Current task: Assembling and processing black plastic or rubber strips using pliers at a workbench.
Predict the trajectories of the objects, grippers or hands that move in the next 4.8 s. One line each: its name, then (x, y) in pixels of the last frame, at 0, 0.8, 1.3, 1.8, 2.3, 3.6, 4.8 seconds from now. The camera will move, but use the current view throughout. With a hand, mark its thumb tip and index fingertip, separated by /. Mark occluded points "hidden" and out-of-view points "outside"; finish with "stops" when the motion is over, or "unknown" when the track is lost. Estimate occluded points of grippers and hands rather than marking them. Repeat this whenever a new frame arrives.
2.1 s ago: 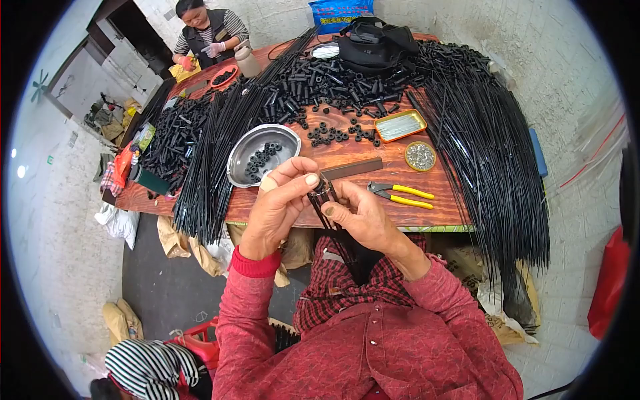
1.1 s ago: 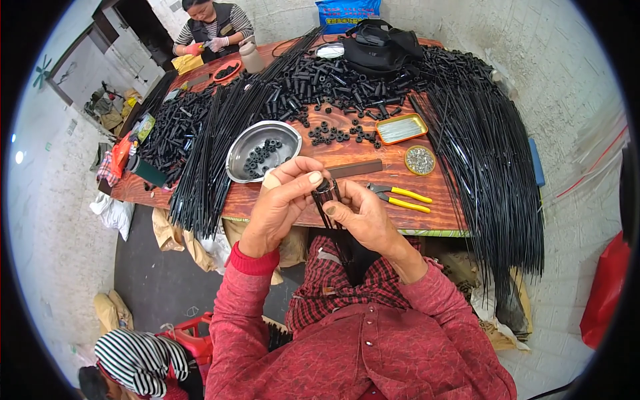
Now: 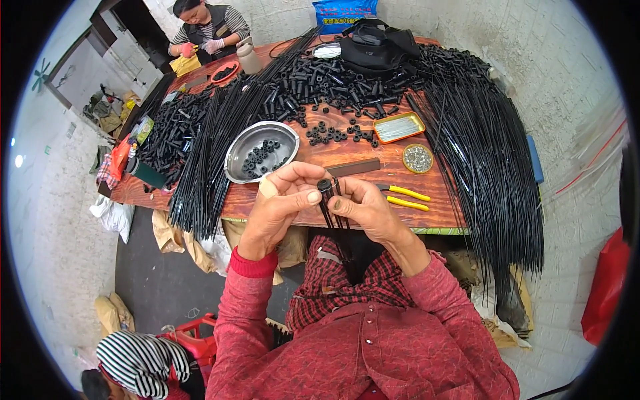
black rib bundle with plastic hub: (335, 217) (336, 219) (339, 223) (337, 221) (322, 219) (322, 238) (325, 220)
left hand: (315, 192)/(319, 171) (321, 201)/(316, 178) (326, 206)/(314, 187) (320, 195)/(320, 168) (308, 193)/(308, 172) (302, 199)/(302, 173) (323, 193)/(328, 177)
right hand: (330, 197)/(322, 196) (332, 202)/(329, 205) (343, 211)/(328, 206) (329, 207)/(324, 202) (317, 203)/(319, 200) (307, 211)/(319, 199) (336, 201)/(335, 189)

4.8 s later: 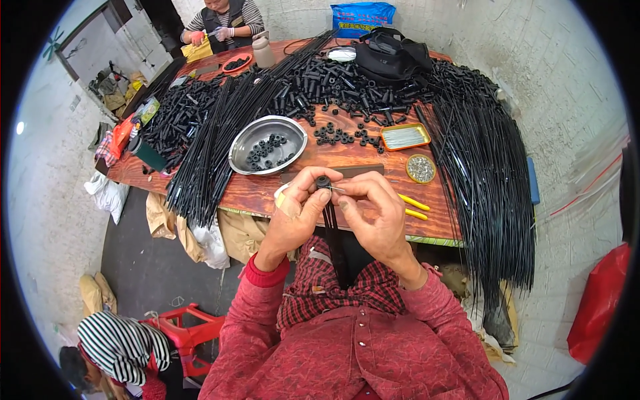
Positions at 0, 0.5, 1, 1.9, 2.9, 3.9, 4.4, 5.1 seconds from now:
black rib bundle with plastic hub: (330, 218) (334, 223) (333, 222) (329, 223) (331, 231) (331, 228) (332, 229) (337, 228)
yellow-handled pliers: (410, 206) (410, 206) (410, 206) (391, 201) (385, 196) (379, 205) (383, 208) (388, 207)
left hand: (331, 190)/(336, 176) (336, 195)/(339, 185) (332, 193)/(334, 183) (327, 182)/(335, 167) (338, 193)/(347, 180) (334, 191)/(347, 176) (337, 189)/(350, 173) (341, 190)/(354, 171)
right hand: (343, 200)/(343, 188) (351, 186)/(346, 199) (350, 195)/(343, 191) (397, 214)/(404, 204) (389, 210)/(407, 197) (391, 216)/(396, 203) (403, 207)/(405, 223) (405, 214)/(399, 222)

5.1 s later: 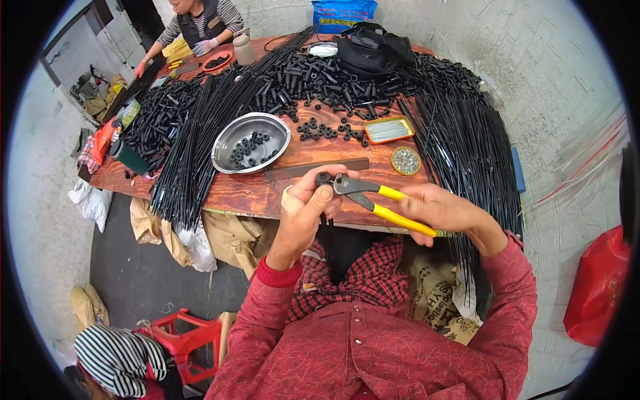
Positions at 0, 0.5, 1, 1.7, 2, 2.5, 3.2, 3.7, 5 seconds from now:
black rib bundle with plastic hub: (327, 224) (332, 224) (331, 226) (329, 227) (325, 230) (327, 224) (335, 227) (335, 226) (341, 224)
yellow-handled pliers: (379, 200) (381, 202) (381, 204) (378, 205) (372, 215) (376, 229) (401, 158) (396, 156) (397, 151)
left hand: (329, 185)/(341, 166) (334, 185)/(347, 169) (331, 187)/(346, 168) (325, 188)/(341, 166) (318, 192)/(338, 172) (309, 182)/(333, 167) (307, 186)/(326, 170) (313, 184)/(331, 169) (324, 179)/(342, 167)
right hand: (395, 206)/(389, 214) (394, 224)/(396, 228) (392, 230)/(381, 224) (386, 216)/(380, 228) (376, 220)/(376, 242) (381, 235)/(368, 240) (406, 165)/(409, 163) (401, 163)/(408, 161) (400, 159)/(404, 153)

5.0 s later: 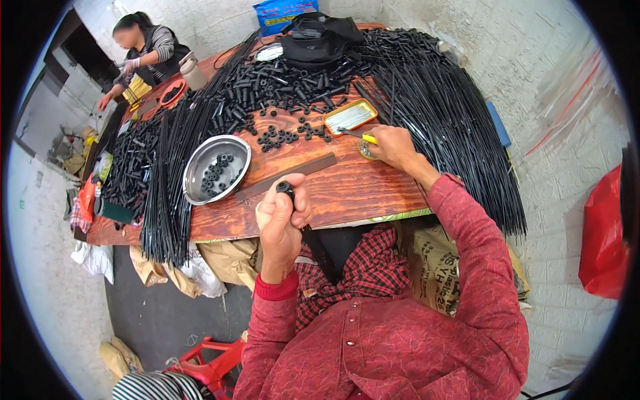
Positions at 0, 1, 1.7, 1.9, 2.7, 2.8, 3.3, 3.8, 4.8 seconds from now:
yellow-handled pliers: (364, 137) (325, 159) (312, 204) (315, 197) (329, 156) stops
left hand: (279, 195)/(297, 176) (302, 192)/(305, 169) (305, 185)/(299, 172) (304, 188)/(298, 174) (289, 185)/(301, 162) (289, 186)/(301, 163) stops
right hand: (369, 145)/(372, 138) (315, 189)/(317, 186) (315, 200)/(317, 180) (317, 197)/(318, 179) (308, 180)/(309, 176) (309, 179)/(310, 176) (308, 176)/(309, 176) (309, 175)/(307, 174) (310, 176)/(309, 179)

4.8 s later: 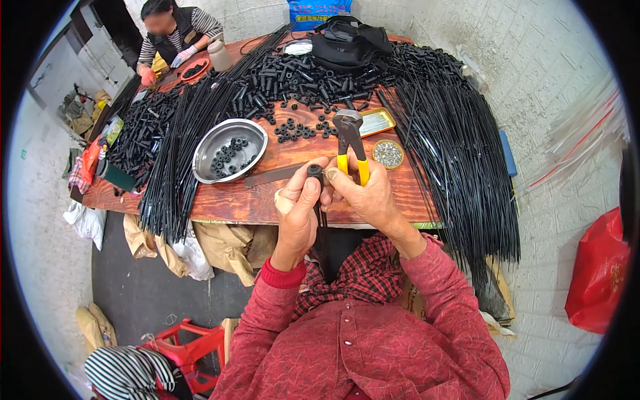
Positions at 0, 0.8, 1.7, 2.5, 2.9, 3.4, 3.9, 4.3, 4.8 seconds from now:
yellow-handled pliers: (352, 154) (358, 158) (362, 188) (363, 188) (358, 179) (354, 175) (359, 176) (357, 176) (378, 189)
left hand: (313, 178)/(323, 160) (306, 175)/(320, 154) (313, 174)/(317, 162) (315, 182)/(318, 168) (311, 176)/(310, 163) (290, 172)/(308, 153) (301, 176)/(318, 165) (304, 173)/(318, 162) (331, 251)/(332, 241)
right hand: (330, 171)/(328, 174) (348, 171)/(343, 182) (360, 200)/(373, 202) (368, 199)/(374, 210) (368, 190)/(372, 185) (362, 183)/(358, 166) (372, 184)/(375, 177) (364, 185)/(357, 169) (382, 199)/(387, 183)

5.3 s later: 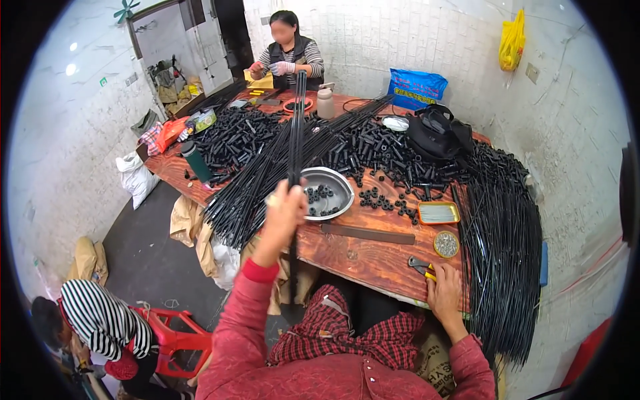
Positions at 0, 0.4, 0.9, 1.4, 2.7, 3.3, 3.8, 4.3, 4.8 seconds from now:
black rib bundle with plastic hub: (296, 175) (272, 162) (286, 162) (280, 156) hidden hidden hidden hidden hidden
handful of loose black ribs: hidden hidden hidden hidden hidden hidden hidden (507, 268) (521, 260)
left hand: (298, 189)/(303, 186) (268, 176)/(253, 168) (280, 184)/(275, 167) (273, 168)/(264, 157) (385, 269)/(389, 268) stops
right hand: (432, 280)/(436, 264) (432, 281)/(437, 266) (431, 282)/(437, 266) (430, 283)/(436, 268) (487, 265)/(492, 265) (499, 255)/(498, 257) (499, 261)/(506, 264) (503, 259)/(505, 264) (520, 242)/(516, 251)

